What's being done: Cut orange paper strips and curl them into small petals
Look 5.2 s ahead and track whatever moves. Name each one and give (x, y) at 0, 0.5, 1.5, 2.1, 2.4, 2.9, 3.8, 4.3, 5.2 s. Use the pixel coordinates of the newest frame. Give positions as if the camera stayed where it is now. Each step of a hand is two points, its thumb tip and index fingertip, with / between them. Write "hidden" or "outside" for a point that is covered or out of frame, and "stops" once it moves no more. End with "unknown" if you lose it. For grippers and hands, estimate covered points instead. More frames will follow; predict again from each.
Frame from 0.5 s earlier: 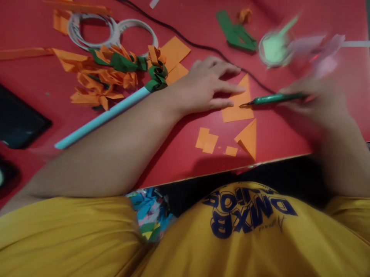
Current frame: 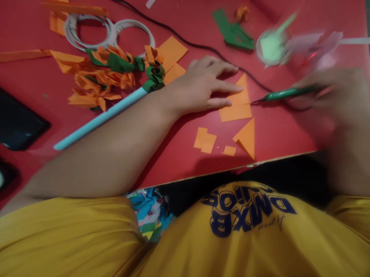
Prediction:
green utility knife: (289, 93) (291, 90) (295, 82) stops
creased orange paper sheet: (238, 98) (239, 93) (238, 91) (223, 64) (225, 63) (226, 61) (225, 62) (229, 45) (221, 63)
orange paper offcut strip: (236, 113) (237, 115) (235, 123) stops
left hand: (229, 103)/(241, 93) (234, 114)/(242, 93) (233, 96)/(234, 87) (224, 58)/(217, 52) (224, 60)/(217, 56) (217, 50)/(212, 56) (224, 60)/(220, 60) (219, 50)/(211, 39) (228, 62)/(219, 58)

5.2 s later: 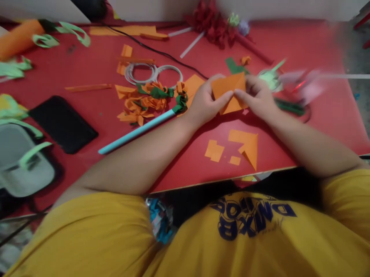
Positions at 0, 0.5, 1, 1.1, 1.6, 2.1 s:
creased orange paper sheet: (230, 93) (227, 98) (218, 98) (219, 101) (228, 93) (229, 92)
left hand: (235, 93)/(228, 89) (235, 102)/(228, 93) (221, 103)/(220, 95) (222, 103)/(220, 95) (226, 103)/(229, 89) (222, 101)/(224, 85)
right hand: (230, 91)/(234, 88) (223, 94)/(230, 93) (223, 97)/(226, 97) (224, 95)/(225, 96) (233, 100)/(225, 95) (230, 89)/(228, 92)

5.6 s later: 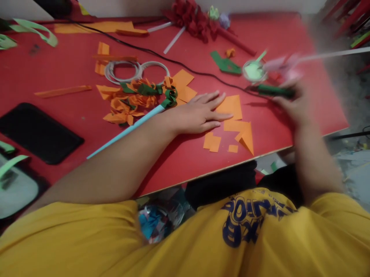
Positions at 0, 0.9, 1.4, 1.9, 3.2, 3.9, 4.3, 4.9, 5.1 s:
green utility knife: (273, 91) (242, 98) (242, 97) (264, 85) (266, 83) stops
creased orange paper sheet: (230, 107) (234, 107) (234, 107) (232, 107) (215, 76) (213, 83) stops
left hand: (218, 123)/(229, 117) (223, 130)/(235, 116) (222, 129)/(234, 116) (226, 122)/(228, 94) (214, 92)/(210, 65) (209, 82)/(203, 73) (212, 84)/(207, 73) stops
right hand: (271, 101)/(275, 91) (249, 104)/(250, 100) (248, 106)/(250, 101) (265, 98)/(267, 87) (218, 87)/(221, 83) (211, 82)/(223, 73) (212, 78)/(224, 80) stops

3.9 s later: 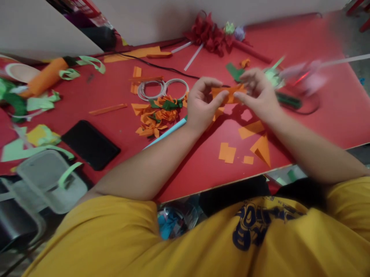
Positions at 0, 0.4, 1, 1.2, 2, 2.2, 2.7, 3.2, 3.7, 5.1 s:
creased orange paper sheet: (229, 95) (229, 95) (229, 95) (228, 95) (232, 95) (233, 94) (233, 89) (234, 86) (236, 94) (235, 91)
left hand: (226, 96)/(219, 86) (228, 96)/(223, 86) (229, 94)/(222, 86) (229, 94)/(222, 87) (232, 95)/(223, 86) (235, 100)/(227, 89) (229, 95)/(223, 85) (227, 93)/(223, 85) (236, 101)/(230, 99) (237, 98)/(224, 99)
right hand: (227, 94)/(238, 85) (228, 91)/(240, 92) (228, 89)/(241, 91) (229, 89)/(241, 92) (224, 104)/(236, 101) (226, 103)/(237, 99) (234, 100)/(247, 91) (231, 105)/(240, 97) (229, 105)/(239, 104) (230, 90)/(238, 88)

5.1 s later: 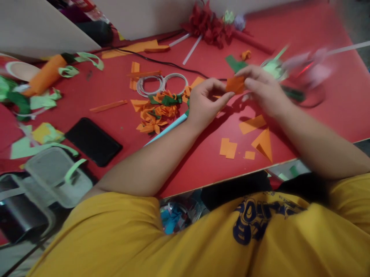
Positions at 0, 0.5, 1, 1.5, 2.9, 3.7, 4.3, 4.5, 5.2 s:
creased orange paper sheet: (235, 85) (233, 87) (233, 87) (238, 92) (237, 88) (236, 87) (233, 84) (235, 84) (233, 87)
left hand: (237, 92)/(225, 94) (238, 91)/(227, 95) (240, 91)/(229, 98) (244, 99)/(234, 100) (237, 92)/(230, 97) (231, 99)/(230, 78) (237, 99)/(228, 82) (235, 97)/(227, 83) (233, 94)/(229, 89)
right hand: (230, 83)/(238, 81) (227, 86)/(240, 87) (226, 87)/(239, 88) (228, 92)/(239, 91) (231, 94)/(241, 90) (231, 105)/(234, 85) (227, 93)/(236, 87) (228, 88)/(237, 87) (230, 94)/(239, 89)

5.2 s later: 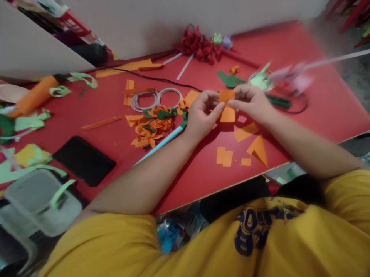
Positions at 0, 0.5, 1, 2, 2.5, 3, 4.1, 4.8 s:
green utility knife: (276, 101) (276, 101) (276, 101) (276, 101) (269, 99) (266, 100) (253, 111) (254, 111)
creased orange paper sheet: (227, 99) (229, 104) (233, 105) (234, 113) (234, 114) (234, 110) (236, 114) (235, 114)
left hand: (227, 105)/(223, 100) (223, 101)/(219, 96) (230, 110)/(228, 106) (227, 115)/(229, 114) (231, 122)/(234, 111) (235, 121)/(233, 99) (232, 124)/(235, 102) (230, 124)/(234, 102)
right hand: (224, 105)/(232, 100) (227, 103)/(235, 97) (228, 102)/(234, 94) (236, 110)/(233, 95) (272, 107)/(277, 101) (272, 108)/(273, 97) (259, 115)/(262, 104) (259, 116)/(261, 103)

